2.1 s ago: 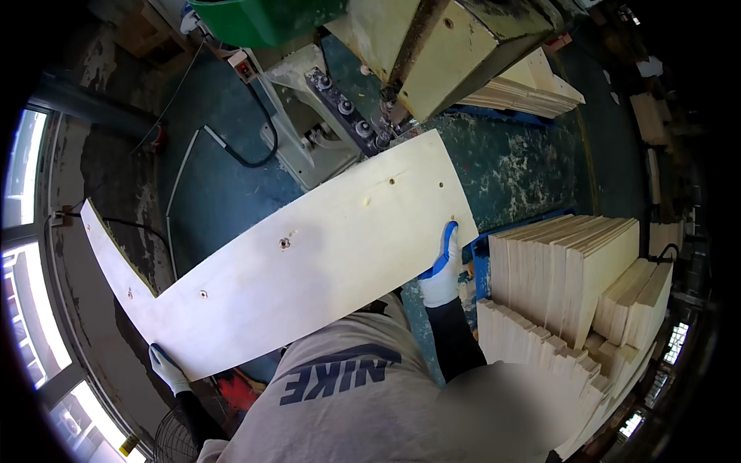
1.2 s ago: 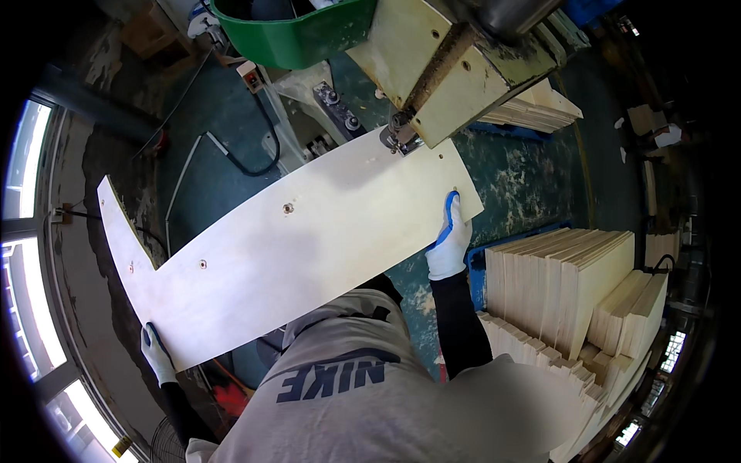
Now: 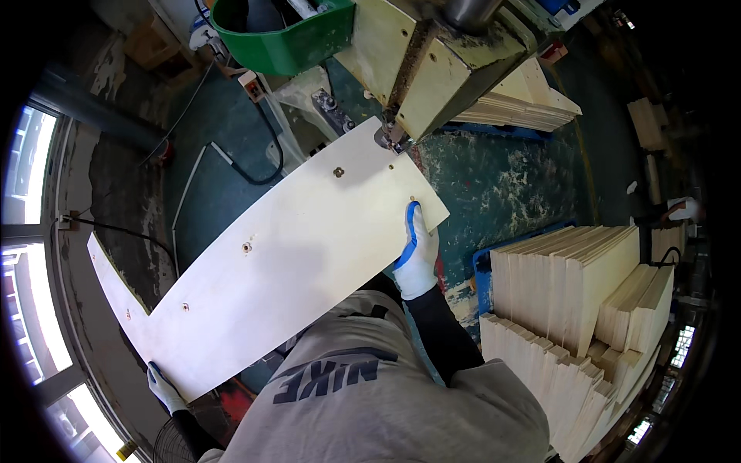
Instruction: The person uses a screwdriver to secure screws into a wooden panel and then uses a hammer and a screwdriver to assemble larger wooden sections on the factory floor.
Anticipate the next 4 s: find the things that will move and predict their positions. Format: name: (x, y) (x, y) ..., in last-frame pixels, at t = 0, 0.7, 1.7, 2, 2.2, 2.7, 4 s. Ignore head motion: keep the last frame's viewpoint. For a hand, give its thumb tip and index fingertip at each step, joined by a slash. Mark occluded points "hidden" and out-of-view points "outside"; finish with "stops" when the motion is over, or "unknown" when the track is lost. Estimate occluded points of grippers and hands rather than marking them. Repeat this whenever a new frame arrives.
L-shaped plywood panel: (266, 272) (270, 260) (270, 256) (263, 267) (251, 269) (261, 245) (254, 254)
red and black screwdriver: (264, 16) (264, 16) (264, 16) (264, 16) (264, 16) (264, 16) outside
left hand: (149, 364)/(156, 363) (156, 361)/(159, 358) (149, 354)/(154, 350) (155, 367)/(159, 365) (158, 381)/(163, 377) (161, 362)/(166, 360) (150, 335)/(156, 334)
right hand: (419, 209)/(410, 196) (418, 192)/(406, 187) (418, 191)/(411, 185) (402, 203)/(396, 194) (372, 206)/(368, 196) (382, 179)/(379, 171) (258, 10)/outside

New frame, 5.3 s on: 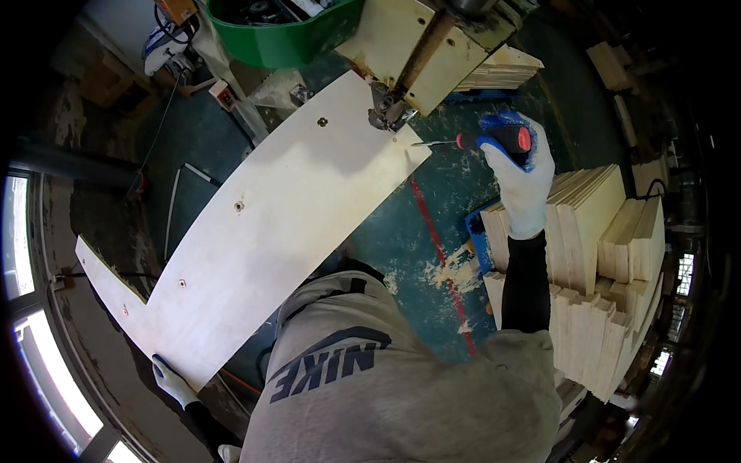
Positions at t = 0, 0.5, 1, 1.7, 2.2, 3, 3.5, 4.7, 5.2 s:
L-shaped plywood panel: (264, 231) (263, 235) (258, 229) (250, 236) (247, 233) (234, 251) (235, 257) (242, 238) (237, 229)
red and black screwdriver: (477, 140) (436, 126) (420, 125) (437, 133) (412, 134) (395, 224) (358, 233) (402, 181) (399, 174)
left hand: (154, 358)/(157, 354) (152, 360)/(155, 358) (145, 356)/(149, 354) (142, 362)/(145, 360) (139, 359)/(144, 357) (136, 365)/(139, 366) (136, 366)/(140, 367) (141, 361)/(140, 360) (139, 348)/(142, 347)
right hand: (484, 145)/(501, 117) (431, 127)/(452, 98) (406, 130)/(424, 113) (431, 126)/(458, 104) (405, 133)/(424, 117) (418, 235)/(409, 224) (376, 227)/(362, 211) (401, 186)/(387, 177) (397, 176)/(388, 177)

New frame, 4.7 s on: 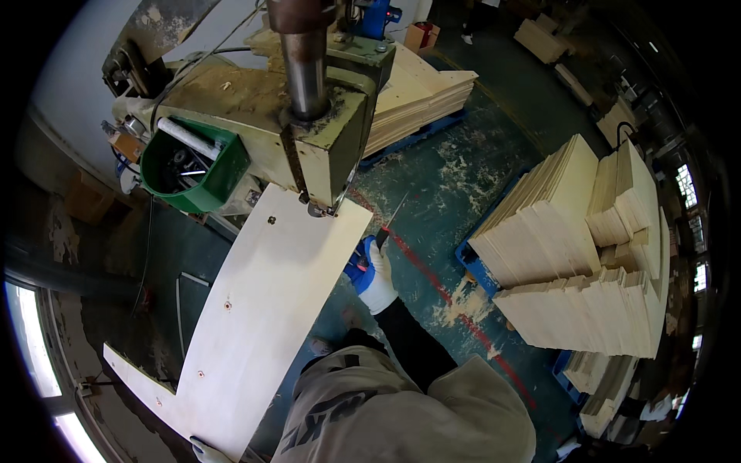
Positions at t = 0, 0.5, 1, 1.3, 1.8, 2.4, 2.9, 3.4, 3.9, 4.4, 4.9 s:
L-shaped plywood panel: (257, 322) (251, 315) (271, 315) (268, 316) (267, 322) (263, 322) (262, 321) (266, 320) (266, 312) (268, 311) (260, 302)
red and black screwdriver: (383, 234) (377, 230) (433, 246) (378, 276) (362, 278) (361, 276) (387, 256) (416, 233) (401, 216) (369, 212) (358, 205)
left hand: (194, 438)/(193, 438) (190, 428)/(193, 427) (191, 429)/(194, 429) (189, 430)/(193, 430) (189, 428)/(193, 429) (189, 428)/(192, 429) (188, 428)/(192, 430) (189, 428)/(192, 429) (186, 424)/(189, 424) stops
right hand: (375, 242)/(363, 238) (368, 236)/(362, 238) (427, 262)/(428, 249) (375, 278)/(369, 275) (362, 266)/(351, 273) (359, 269)/(352, 274) (352, 250)/(348, 247) (412, 248)/(424, 229) (407, 224)/(425, 194) (350, 226)/(363, 187) (342, 221)/(360, 189)

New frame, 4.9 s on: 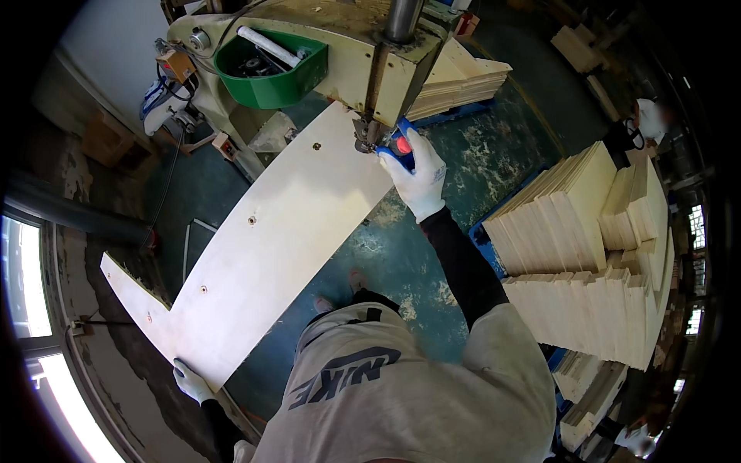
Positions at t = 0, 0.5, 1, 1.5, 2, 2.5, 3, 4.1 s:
L-shaped plywood panel: (273, 243) (267, 257) (269, 254) (272, 253) (276, 255) (241, 296) (259, 277) (264, 257)
red and black screwdriver: (396, 145) (457, 138) (548, 94) (232, 45) (259, 54) stops
left hand: (174, 360)/(179, 363) (174, 366)/(177, 369) (176, 363)/(181, 365) (180, 361)/(187, 365) (174, 363)/(180, 365) (166, 422)/(168, 422) (176, 399)/(180, 399) (167, 377)/(172, 378)
right hand: (383, 152)/(406, 123) (459, 125)/(497, 108) (608, 84)/(597, 40) (246, 77)/(251, 50) (421, 178)/(417, 175) (340, 222)/(334, 216) (361, 206)/(359, 194) (375, 181)/(371, 178)

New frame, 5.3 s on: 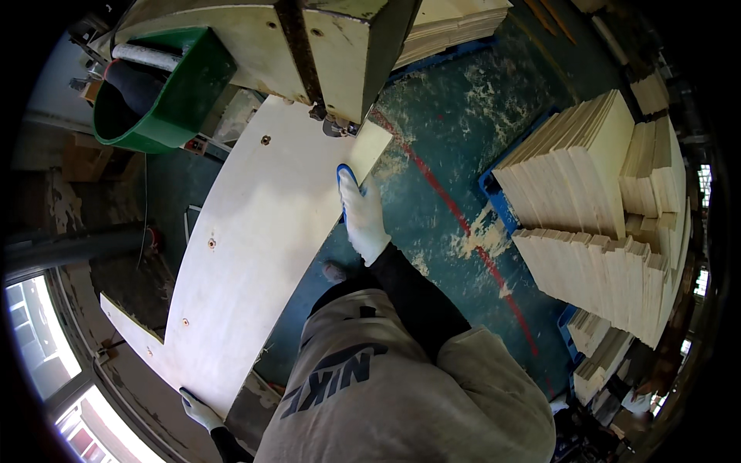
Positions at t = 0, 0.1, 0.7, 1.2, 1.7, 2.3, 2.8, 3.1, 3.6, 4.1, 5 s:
L-shaped plywood panel: (248, 262) (249, 262) (254, 268) (249, 261) (248, 249) (245, 261) (255, 287) (259, 287) (239, 274) (264, 249) (273, 234)
red and black screwdriver: (130, 79) (130, 79) (130, 79) (130, 79) (130, 79) (130, 79) (130, 79) (130, 79) (130, 79) (130, 79) (224, 188)
left hand: (181, 391)/(185, 388) (184, 393)/(188, 390) (193, 398)/(196, 397) (187, 386)/(191, 384) (184, 384)/(191, 382) (180, 397)/(184, 394) (201, 410)/(207, 407) (212, 408)/(219, 405) (227, 405)/(238, 403) (234, 382)/(242, 379) (230, 366)/(238, 364)
right hand: (342, 174)/(338, 171) (343, 175)/(339, 171) (342, 196)/(343, 185) (327, 209)/(329, 196) (324, 203)/(323, 197) (328, 220)/(325, 209) (334, 230)/(328, 223) (333, 224)/(325, 215) (283, 204)/(281, 193) (213, 220)/(194, 191) (207, 223)/(189, 171)

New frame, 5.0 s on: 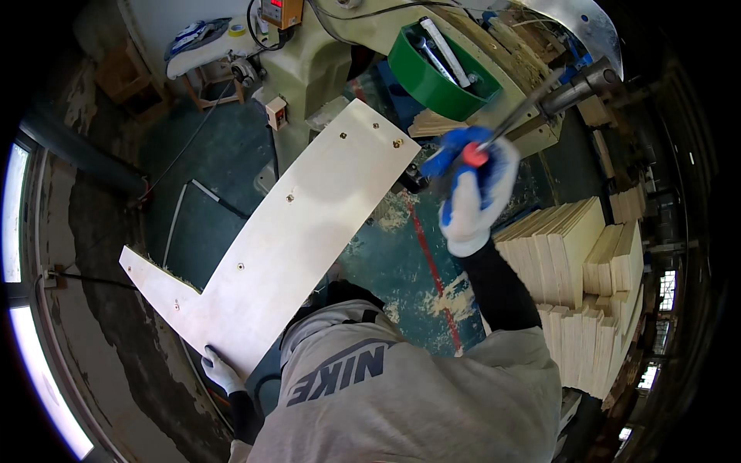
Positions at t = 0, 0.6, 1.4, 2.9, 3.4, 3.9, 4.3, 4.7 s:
L-shaped plywood panel: (299, 231) (296, 242) (290, 240) (371, 269) (374, 275) (387, 264) (390, 262) (384, 263)
red and black screwdriver: (477, 153) (410, 216) (337, 260) (388, 275) (378, 310) (398, 314) (402, 303) (397, 286)
left hand: (206, 348)/(212, 349) (209, 355)/(218, 363) (351, 257)/(298, 251) (390, 291)/(370, 297) (384, 316)/(375, 312) (402, 321)/(392, 312) (402, 310)/(394, 301) (397, 292)/(392, 281)
right hand: (450, 163)/(464, 132) (382, 185)/(385, 180) (324, 275)/(325, 258) (387, 259)/(376, 248) (395, 261)/(395, 235) (421, 251)/(417, 232) (425, 251)/(421, 234) (423, 259)/(417, 239)

